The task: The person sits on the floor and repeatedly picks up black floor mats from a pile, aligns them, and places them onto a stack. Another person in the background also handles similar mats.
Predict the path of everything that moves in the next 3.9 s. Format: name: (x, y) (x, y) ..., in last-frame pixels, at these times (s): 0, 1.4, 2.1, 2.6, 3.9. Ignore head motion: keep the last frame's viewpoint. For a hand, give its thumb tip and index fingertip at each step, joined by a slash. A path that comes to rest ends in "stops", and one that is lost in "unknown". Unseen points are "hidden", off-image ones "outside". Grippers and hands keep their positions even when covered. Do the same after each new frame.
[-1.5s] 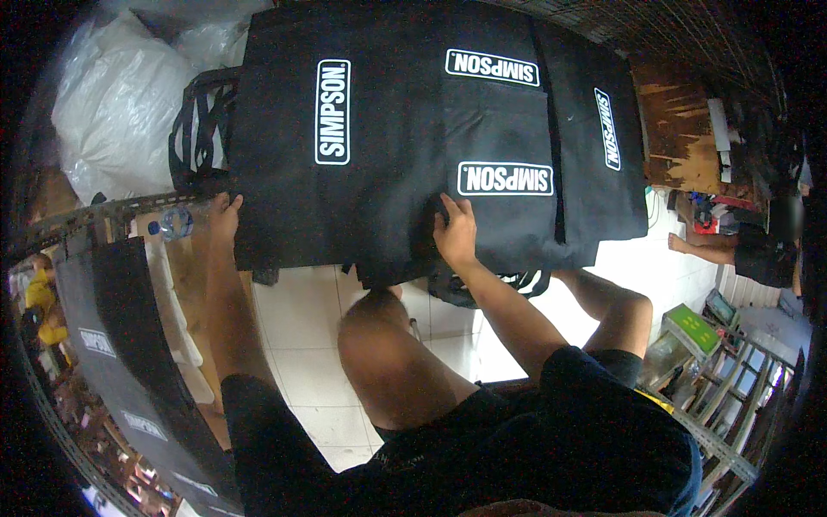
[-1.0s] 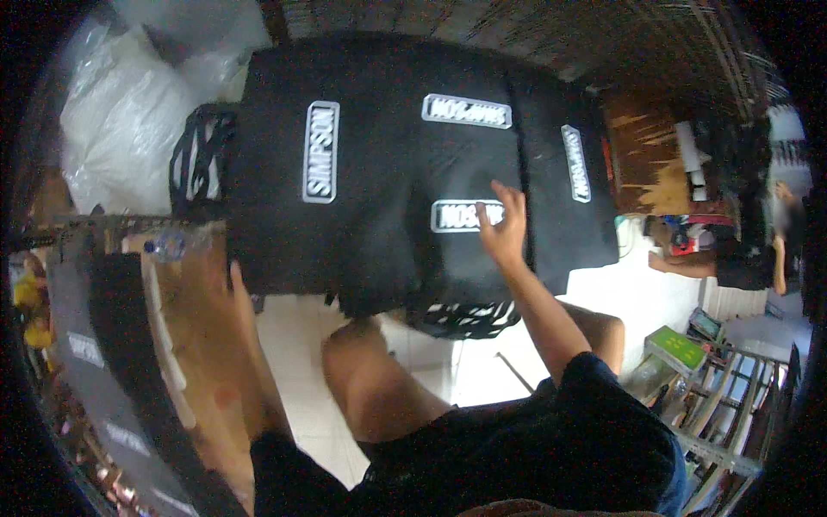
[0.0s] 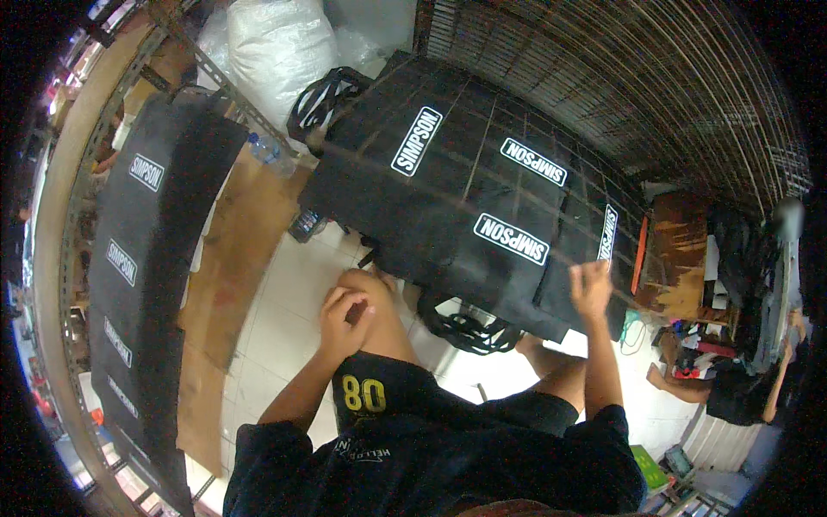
metal wire grid rack: (485, 181) (544, 234) stops
black Simpson fabric bag: hidden hidden (775, 318) (775, 318) (602, 329)
left hand: (371, 306)/(366, 297) (388, 305)/(386, 287) (472, 380)/(473, 350) (473, 369)/(471, 339) (677, 437)/(721, 314)
right hand: (575, 269)/(582, 271) (520, 339)/(528, 322) (560, 349)/(570, 330) unknown

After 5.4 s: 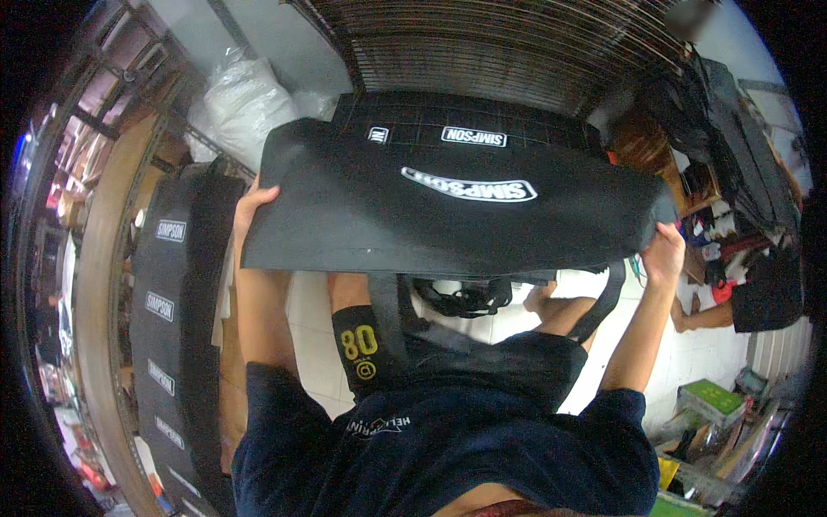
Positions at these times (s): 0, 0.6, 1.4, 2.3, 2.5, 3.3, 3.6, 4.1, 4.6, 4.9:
black Simpson fabric bag: (459, 207) (468, 162) (474, 151) (473, 146) stops
left hand: (273, 190)/(288, 158) (278, 181)/(286, 150) (383, 162)/(373, 154) (377, 164)/(370, 152) (376, 166)/(369, 153) (377, 166)/(365, 154) (375, 163)/(362, 149) (403, 198)/(397, 180) (478, 350)/(476, 327) (478, 339)/(475, 317)
right hand: (659, 218)/(661, 214) (661, 239)/(658, 231) (558, 212)/(561, 214) (554, 207)/(557, 210) (556, 209)/(555, 211) (555, 207)/(556, 210) (561, 211)/(561, 217) (569, 235)/(571, 238) (501, 309)/(505, 298) (510, 296)/(516, 286)

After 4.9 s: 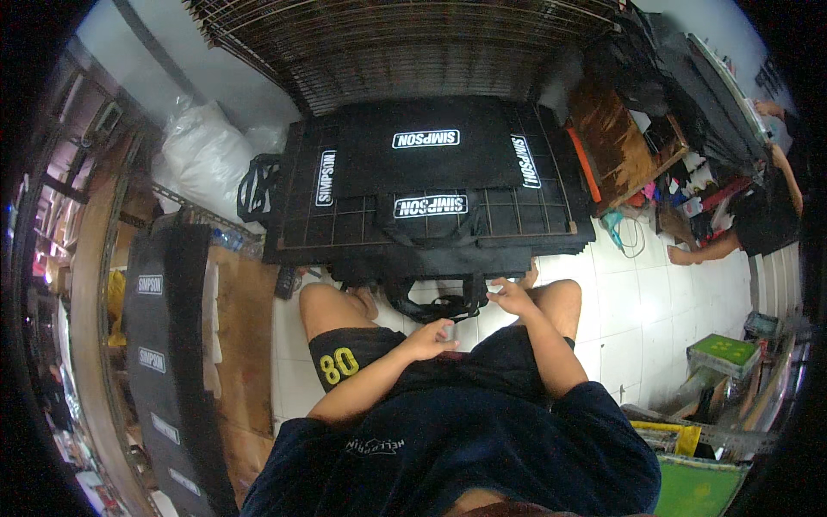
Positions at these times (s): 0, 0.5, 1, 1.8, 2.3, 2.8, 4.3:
left hand: (458, 344)/(452, 322) (459, 347)/(453, 324) (458, 350)/(453, 326) (469, 357)/(466, 335) (466, 362)/(463, 346) (456, 354)/(454, 336) (450, 313)/(446, 302)
right hand: (486, 295)/(491, 283) (486, 300)/(492, 285) (486, 300)/(491, 288) (470, 301)/(474, 291) (468, 301)/(472, 291) (469, 297)/(473, 286) (766, 170)/(732, 156)

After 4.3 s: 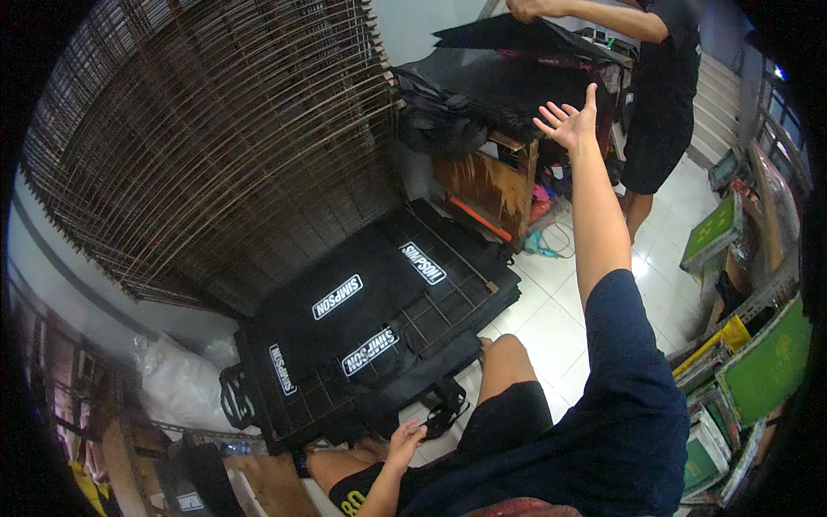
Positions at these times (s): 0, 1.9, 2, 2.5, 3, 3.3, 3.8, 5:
black Simpson fabric bag: (517, 36) (344, 392) (336, 390) (378, 362) (378, 363) (382, 363) (382, 364) (376, 359)
left hand: (424, 428)/(419, 420) (218, 434)/(230, 424) (220, 441)/(229, 427) (319, 437)/(309, 435) (323, 430)/(318, 430) (326, 435)/(317, 434) (324, 437)/(317, 436) (311, 409)/(292, 409)
right hand: (592, 87)/(563, 109) (490, 264)/(465, 252) (475, 259)/(452, 242) (477, 315)/(473, 306) (481, 319)/(482, 312) (483, 318)/(482, 312) (478, 319)/(478, 314) (475, 313)/(482, 308)

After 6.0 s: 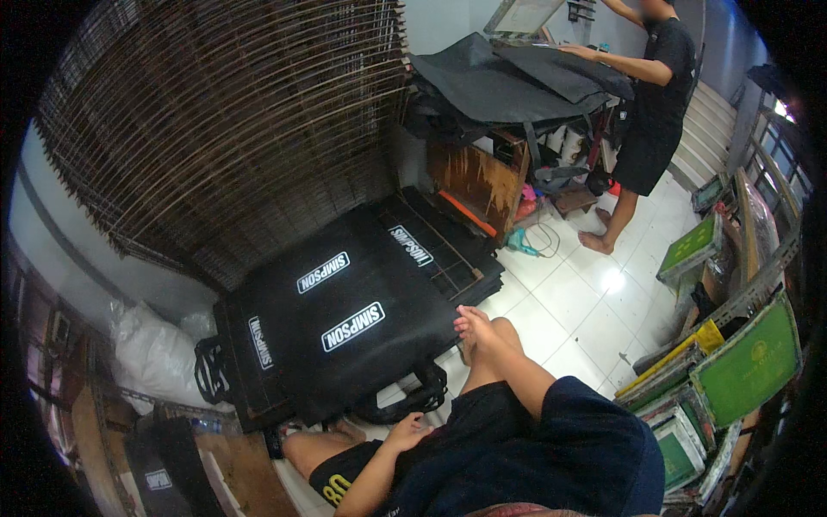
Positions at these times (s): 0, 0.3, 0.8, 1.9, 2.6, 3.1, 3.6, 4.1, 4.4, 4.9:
right hand: (460, 307)/(458, 311) (468, 294)/(463, 302) (440, 337)/(443, 327) (447, 354)/(446, 340) stops

